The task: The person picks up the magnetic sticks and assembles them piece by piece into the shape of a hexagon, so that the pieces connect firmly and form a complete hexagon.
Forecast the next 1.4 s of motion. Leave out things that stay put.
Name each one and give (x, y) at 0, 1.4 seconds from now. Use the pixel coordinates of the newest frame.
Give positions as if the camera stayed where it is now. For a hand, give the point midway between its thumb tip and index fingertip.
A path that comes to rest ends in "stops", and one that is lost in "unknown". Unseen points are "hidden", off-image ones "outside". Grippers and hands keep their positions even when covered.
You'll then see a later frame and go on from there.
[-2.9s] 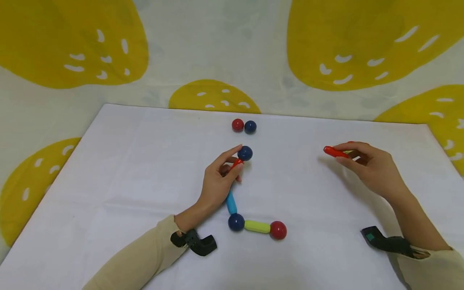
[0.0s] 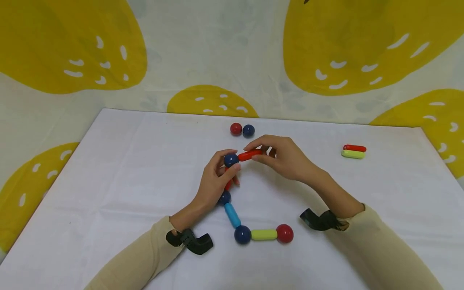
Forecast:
right hand: (254, 155) (256, 137)

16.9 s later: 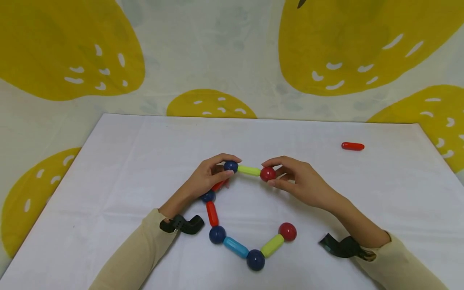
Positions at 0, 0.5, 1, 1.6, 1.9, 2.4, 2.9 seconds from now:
red magnetic stick: (218, 186) (218, 175) (212, 192) stops
dark blue magnetic ball: (231, 167) (226, 167) (222, 168) stops
lime green magnetic stick: (249, 170) (243, 168) (239, 167) stops
red magnetic ball: (268, 174) (262, 169) (257, 167) stops
right hand: (271, 176) (265, 171) (262, 169) (324, 148) (358, 143) (360, 149) (358, 145)

